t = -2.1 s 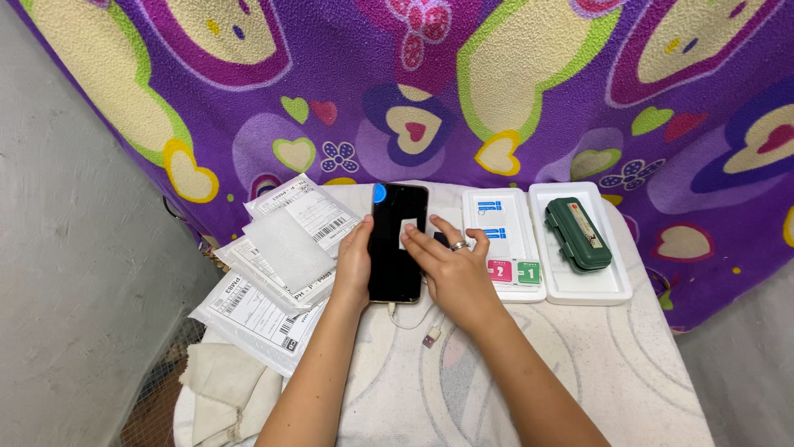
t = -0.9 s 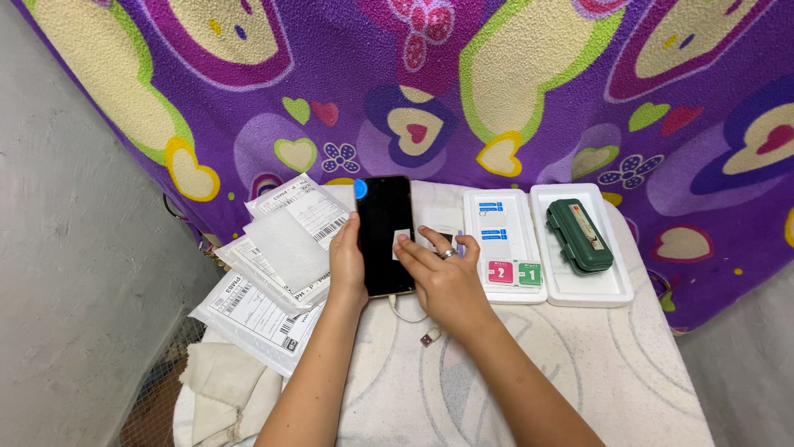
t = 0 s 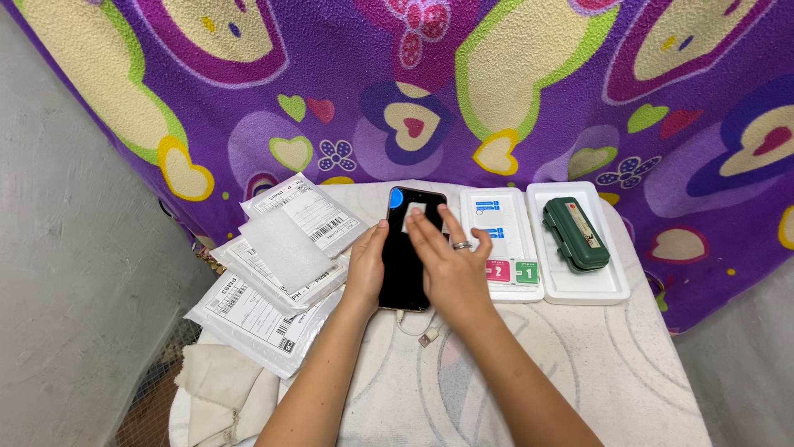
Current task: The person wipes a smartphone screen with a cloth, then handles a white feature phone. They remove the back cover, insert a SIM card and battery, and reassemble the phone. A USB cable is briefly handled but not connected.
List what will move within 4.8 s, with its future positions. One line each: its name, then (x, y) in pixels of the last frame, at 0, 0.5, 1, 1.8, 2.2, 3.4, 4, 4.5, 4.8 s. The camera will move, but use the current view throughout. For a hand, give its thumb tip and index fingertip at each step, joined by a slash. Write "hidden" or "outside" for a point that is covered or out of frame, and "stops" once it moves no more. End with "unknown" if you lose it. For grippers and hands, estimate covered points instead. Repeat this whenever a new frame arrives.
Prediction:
black smartphone with blue sticker: (408, 250) (409, 246) (416, 253) (416, 251) (412, 251) (412, 252) (414, 251) (393, 236) (404, 245)
small white cleaning wipe: (413, 216) (425, 207) (435, 207) (438, 204) (408, 217) (404, 218) (434, 205) (380, 243) (403, 222)
left hand: (383, 219)/(403, 226) (380, 222)/(402, 225) (391, 225)/(414, 232) (388, 226)/(411, 227) (389, 228)/(411, 226) (384, 225)/(408, 227) (381, 224)/(409, 231) (354, 216)/(380, 217) (368, 214)/(394, 224)
right hand: (431, 254)/(409, 219) (441, 246)/(423, 209) (445, 244)/(434, 205) (450, 241)/(438, 203) (418, 256)/(403, 223) (414, 261)/(399, 225) (441, 248)/(431, 207) (396, 279)/(377, 249) (418, 260)/(402, 225)

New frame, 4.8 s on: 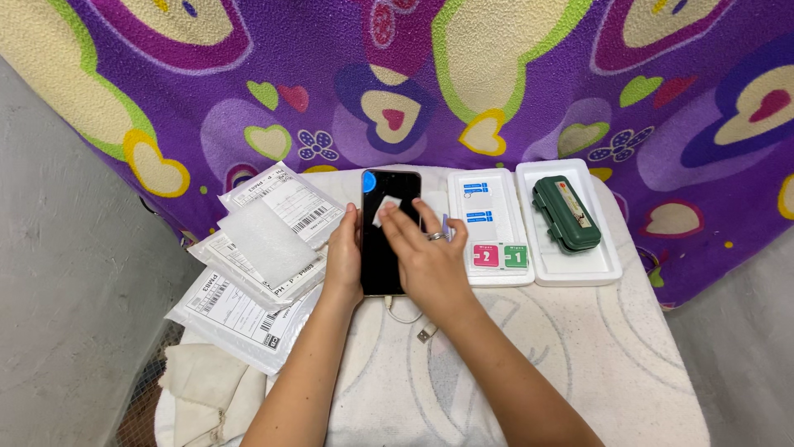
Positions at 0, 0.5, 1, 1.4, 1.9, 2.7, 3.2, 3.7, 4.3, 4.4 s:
black smartphone with blue sticker: (390, 233) (395, 237) (394, 237) (391, 235) (382, 227) (390, 236) (367, 224) (398, 240) (368, 226) (367, 224)
small white cleaning wipe: (386, 210) (407, 200) (384, 217) (378, 223) (367, 236) (411, 205) (386, 238) (421, 201) (374, 244) (372, 246)
left hand: (350, 204)/(378, 212) (357, 208)/(386, 217) (356, 209)/(383, 218) (350, 207)/(380, 208) (337, 204)/(366, 199) (349, 207)/(385, 209) (323, 206)/(356, 198) (363, 209)/(393, 214) (326, 205)/(358, 196) (324, 205)/(354, 194)
right hand: (404, 249)/(385, 213) (417, 242)/(403, 202) (399, 258)/(380, 223) (393, 261)/(372, 231) (385, 268)/(362, 242) (421, 242)/(406, 210) (392, 263)/(381, 245) (431, 234)/(419, 202) (388, 270)/(371, 249) (385, 272)/(367, 253)

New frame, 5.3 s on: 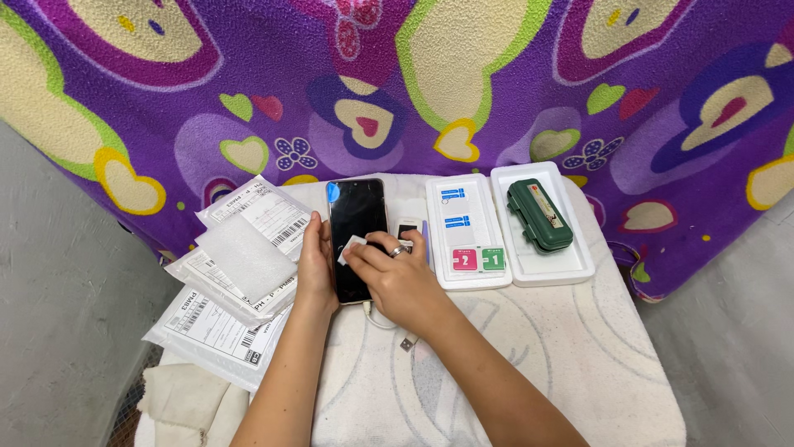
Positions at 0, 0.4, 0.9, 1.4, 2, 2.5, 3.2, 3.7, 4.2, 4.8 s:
black smartphone with blue sticker: (359, 240) (370, 244) (380, 251) (377, 248) (379, 247) (346, 233) (367, 240) (326, 227) (354, 235) (343, 232)
small white cleaning wipe: (351, 248) (359, 233) (377, 212) (398, 202) (399, 199) (366, 228) (369, 223) (349, 258) (363, 232) (362, 246)
left hand: (314, 214)/(350, 215) (328, 218)/(364, 220) (341, 221)/(373, 230) (339, 217)/(377, 226) (341, 216)/(378, 227) (300, 216)/(334, 204) (332, 219)/(355, 221) (285, 219)/(307, 205) (318, 218)/(340, 213) (306, 220)/(331, 213)
right hand: (366, 274)/(349, 256) (377, 263)/(355, 237) (391, 249)/(372, 215) (408, 240)/(396, 201) (412, 237)/(397, 197) (380, 259)/(363, 233) (384, 254)/(367, 226) (361, 279)/(345, 265) (376, 260)/(358, 232) (371, 268)/(357, 252)

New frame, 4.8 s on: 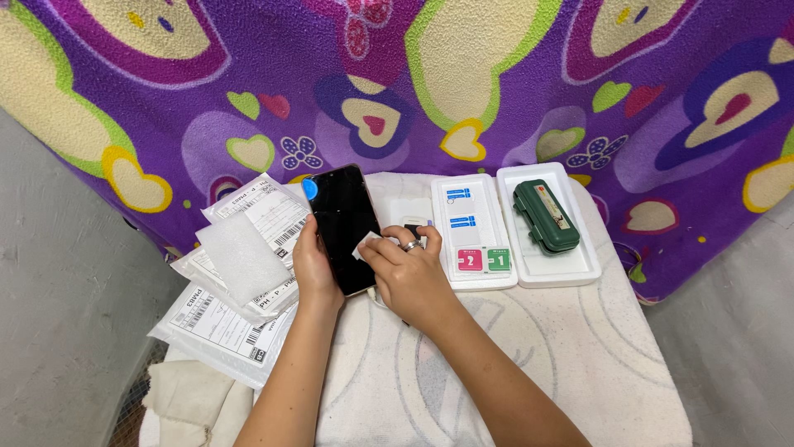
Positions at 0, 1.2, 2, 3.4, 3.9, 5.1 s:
black smartphone with blue sticker: (346, 230) (320, 224) (316, 223) (324, 222) (360, 235) (362, 244)
small white cleaning wipe: (366, 245) (362, 250) (352, 252) (368, 256) (382, 266) (388, 261)
left hand: (309, 217)/(335, 211) (281, 223)/(307, 205) (277, 223)/(307, 204) (285, 223)/(313, 204) (336, 221)/(340, 213) (360, 233)/(349, 216)
right hand: (375, 267)/(361, 250) (379, 264)/(360, 254) (368, 270)/(348, 258) (371, 256)/(372, 250) (382, 265)/(391, 267) (393, 256)/(396, 256)

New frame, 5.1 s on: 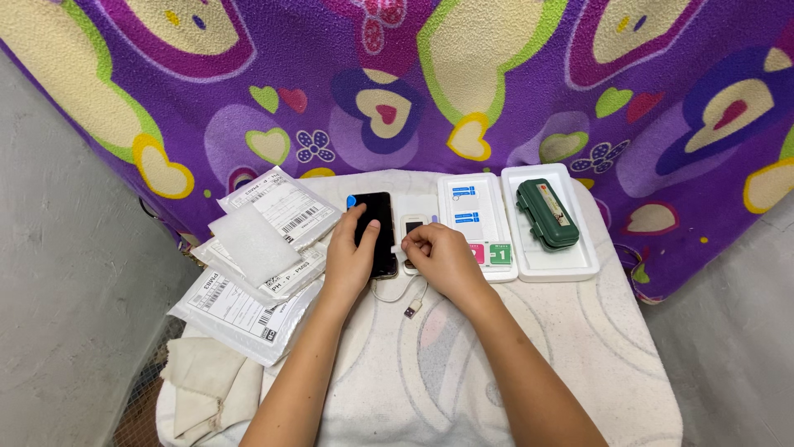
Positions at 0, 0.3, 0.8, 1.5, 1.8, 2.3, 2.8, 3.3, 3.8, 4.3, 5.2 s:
small white cleaning wipe: (398, 250) hidden hidden hidden hidden hidden hidden hidden (426, 211) (446, 196) (434, 207)
short white USB cable: (393, 300) (382, 294) hidden hidden hidden hidden hidden (370, 293) (417, 219) (434, 228) (433, 260)
left hand: (373, 224)/(362, 208) (374, 243)/(379, 230) (389, 249)/(358, 212) (394, 261)/(352, 201) (395, 262)/(352, 201) (397, 262)/(351, 197) (399, 272)/(349, 209) (406, 257)/(353, 202) (396, 204)/(409, 209) (426, 218)/(423, 199) (432, 222)/(432, 214)
right hand: (403, 245)/(406, 245) (386, 282)/(394, 281) (378, 286)/(384, 279) (376, 287)/(383, 279) (372, 288)/(380, 284) (369, 289)/(377, 281) (369, 291)/(381, 284) (366, 295)/(383, 292) (425, 206)/(426, 219) (446, 194)/(446, 195) (438, 201)/(437, 197)

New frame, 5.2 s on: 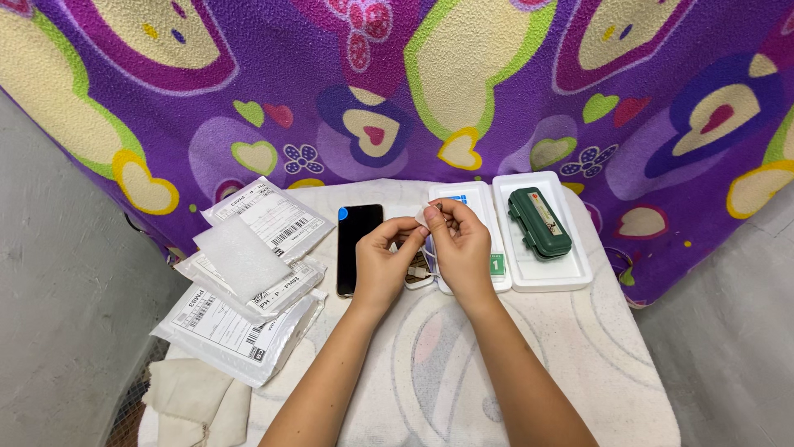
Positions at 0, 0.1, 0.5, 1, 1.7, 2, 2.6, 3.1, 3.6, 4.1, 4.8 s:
small white cleaning wipe: (426, 217) (433, 217) (421, 217) (422, 220) (423, 224) (441, 217) (423, 216) (413, 218) (420, 220) (420, 222) (442, 205)
short white USB cable: (426, 271) (427, 271) (427, 265) (426, 268) (428, 267) (436, 272) (421, 267) (399, 275) (403, 276) (401, 274) (402, 266)
left hand: (424, 232)/(424, 224) (426, 235)/(427, 227) (412, 228)/(415, 222) (420, 232)/(421, 224) (423, 237)/(421, 230) (434, 240)/(434, 232) (412, 229)/(418, 227) (407, 229)/(417, 234) (416, 231)/(422, 242) (411, 230)/(420, 238) (407, 225)/(420, 230)
right hand: (430, 211)/(428, 207) (438, 208)/(431, 208) (428, 217)/(425, 209) (426, 220)/(434, 217) (429, 218)/(435, 218) (449, 208)/(453, 210) (427, 218)/(427, 213) (424, 223)/(424, 218) (423, 226)/(423, 217) (423, 224)/(418, 214) (450, 207)/(441, 205)

